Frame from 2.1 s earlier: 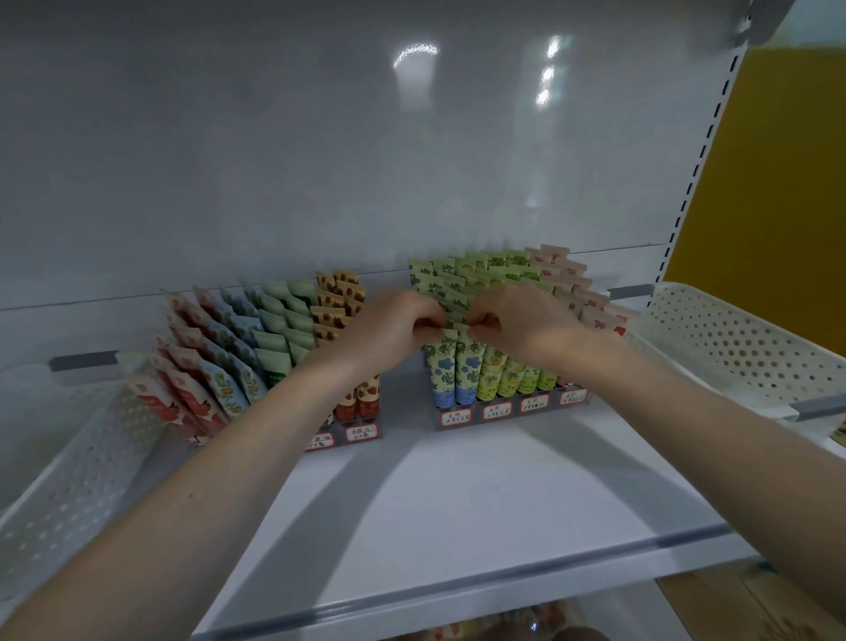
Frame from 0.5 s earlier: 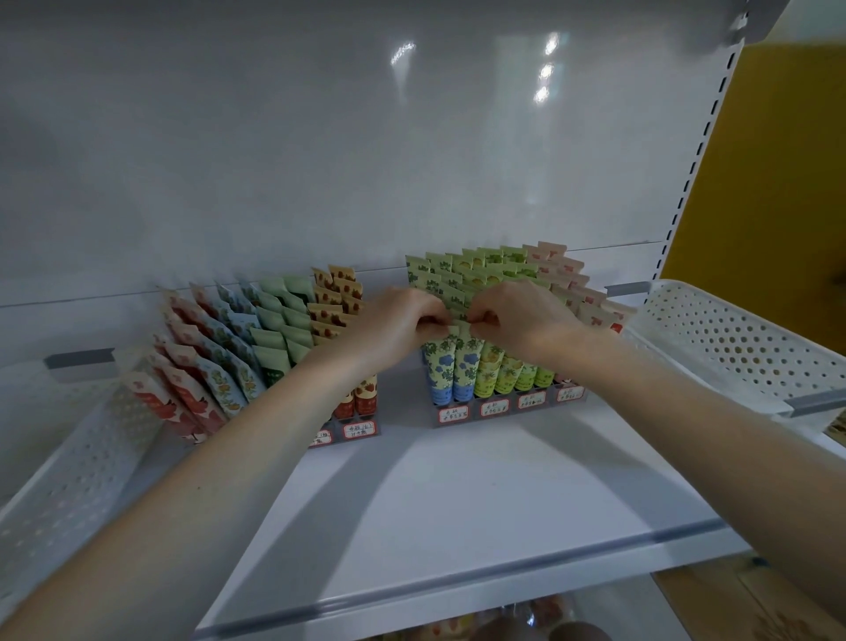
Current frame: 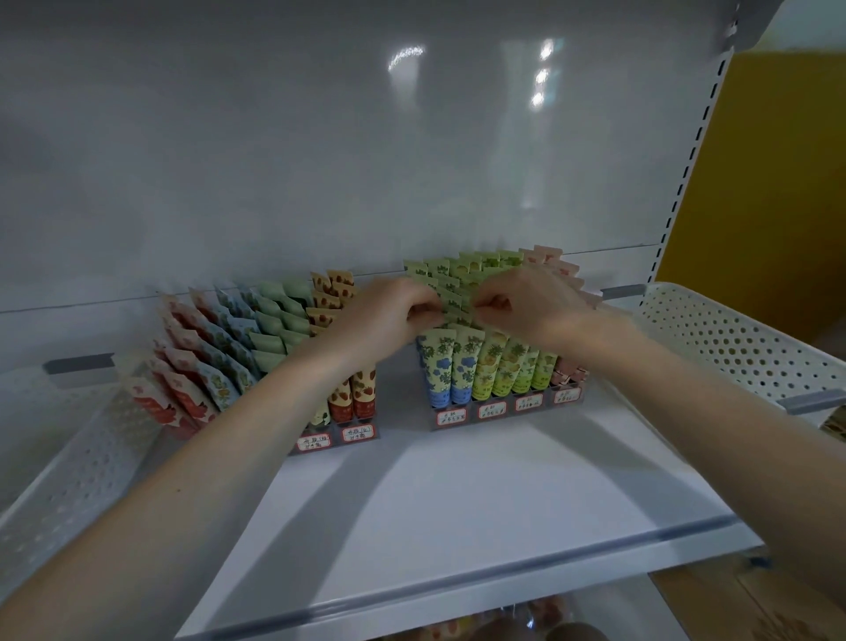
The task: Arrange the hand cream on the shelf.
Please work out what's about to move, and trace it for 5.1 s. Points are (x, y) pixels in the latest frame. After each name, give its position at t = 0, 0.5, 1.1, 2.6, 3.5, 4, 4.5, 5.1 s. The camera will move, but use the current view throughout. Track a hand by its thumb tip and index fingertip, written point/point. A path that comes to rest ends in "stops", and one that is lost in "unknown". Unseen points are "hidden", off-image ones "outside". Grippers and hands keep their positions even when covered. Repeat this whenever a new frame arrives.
left hand: (445, 314)/(446, 311) (497, 310)/(507, 305) (496, 302)/(502, 300) (473, 288)/(481, 288) (470, 275)/(476, 273) (469, 267)/(474, 263) (457, 255)/(461, 254) (462, 254)/(464, 253)
right hand: (477, 301)/(472, 310) (529, 316)/(528, 321) (519, 320)/(515, 325) (497, 290)/(485, 291) (487, 269)/(483, 266) (486, 268)/(478, 268) (477, 243)/(472, 243) (476, 249)/(469, 250)

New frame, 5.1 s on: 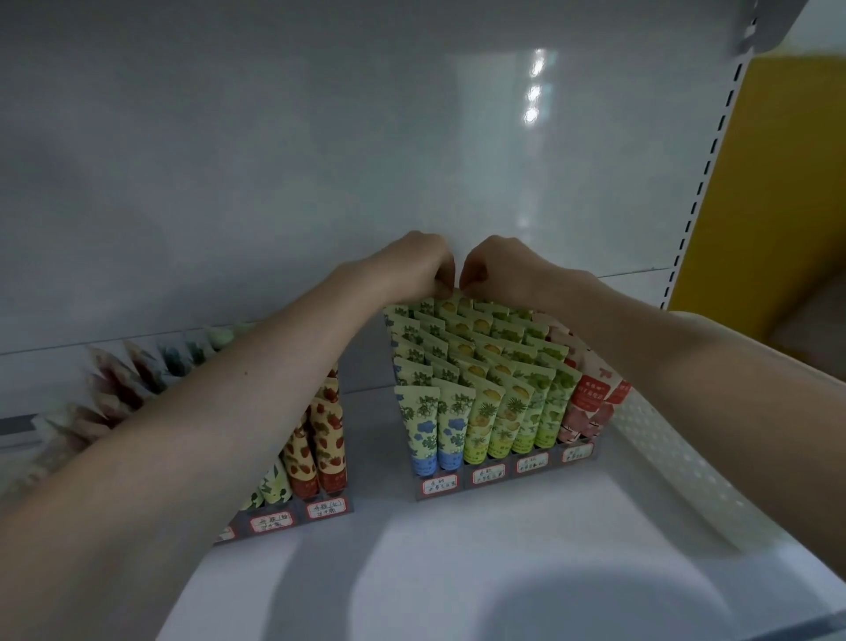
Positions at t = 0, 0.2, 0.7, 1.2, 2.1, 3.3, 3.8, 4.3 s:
left hand: (450, 288)/(453, 286) (448, 286)/(451, 284) (483, 276)/(485, 269) (486, 279)/(489, 277) (479, 257)/(483, 254) (509, 318)/(517, 315) (508, 313)/(514, 314) (519, 331)/(529, 336)
right hand: (466, 281)/(458, 282) (469, 278)/(461, 276) (512, 262)/(508, 265) (500, 281)/(494, 276) (510, 259)/(507, 261) (531, 315)/(527, 316) (529, 309)/(523, 314) (545, 335)/(528, 336)

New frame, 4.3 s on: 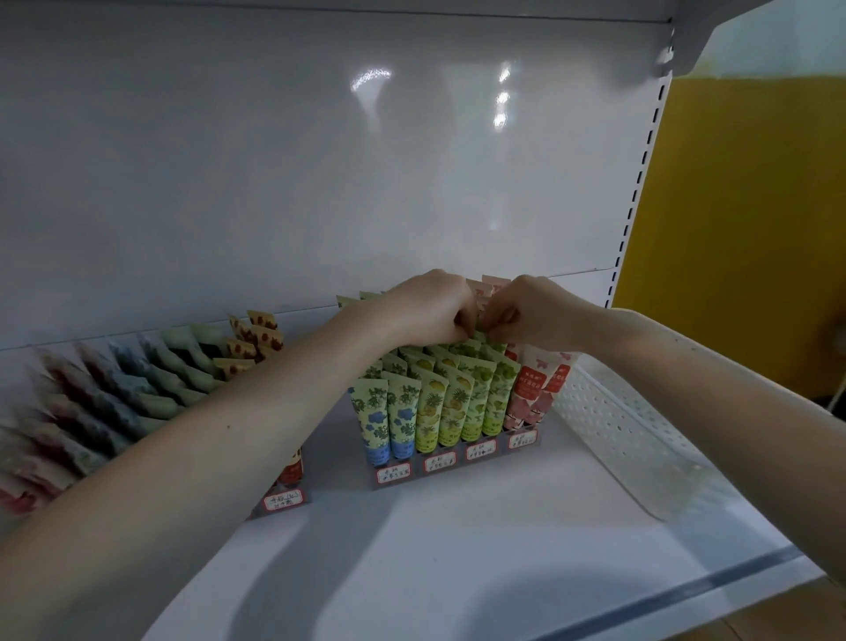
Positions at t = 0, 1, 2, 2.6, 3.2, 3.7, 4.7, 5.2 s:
left hand: (465, 327)/(475, 331) (483, 353)/(490, 351) (551, 346)/(555, 347) (533, 341)/(535, 347) (542, 338)/(537, 338) (514, 332)/(515, 327) (505, 321)/(501, 324) (489, 276)/(492, 272)
right hand: (489, 330)/(475, 332) (501, 348)/(491, 350) (567, 341)/(563, 341) (547, 339)/(538, 338) (544, 338)/(539, 341) (538, 320)/(534, 325) (533, 324)/(529, 330) (539, 291)/(534, 295)

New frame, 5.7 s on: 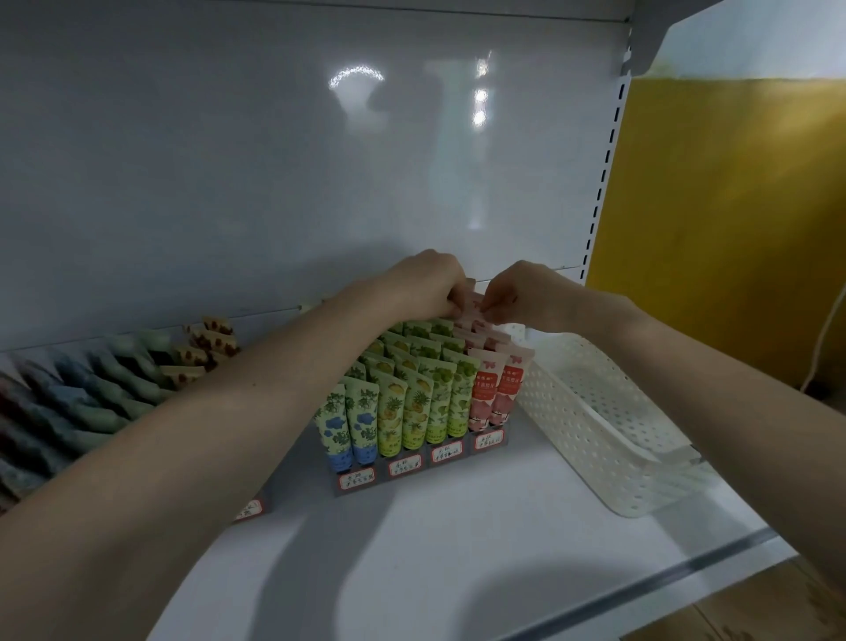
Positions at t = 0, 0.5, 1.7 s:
left hand: (457, 307)/(465, 307) (452, 286)/(451, 283) (454, 288)/(459, 287)
right hand: (486, 311)/(486, 315) (485, 305)/(487, 308) (483, 297)/(475, 298)

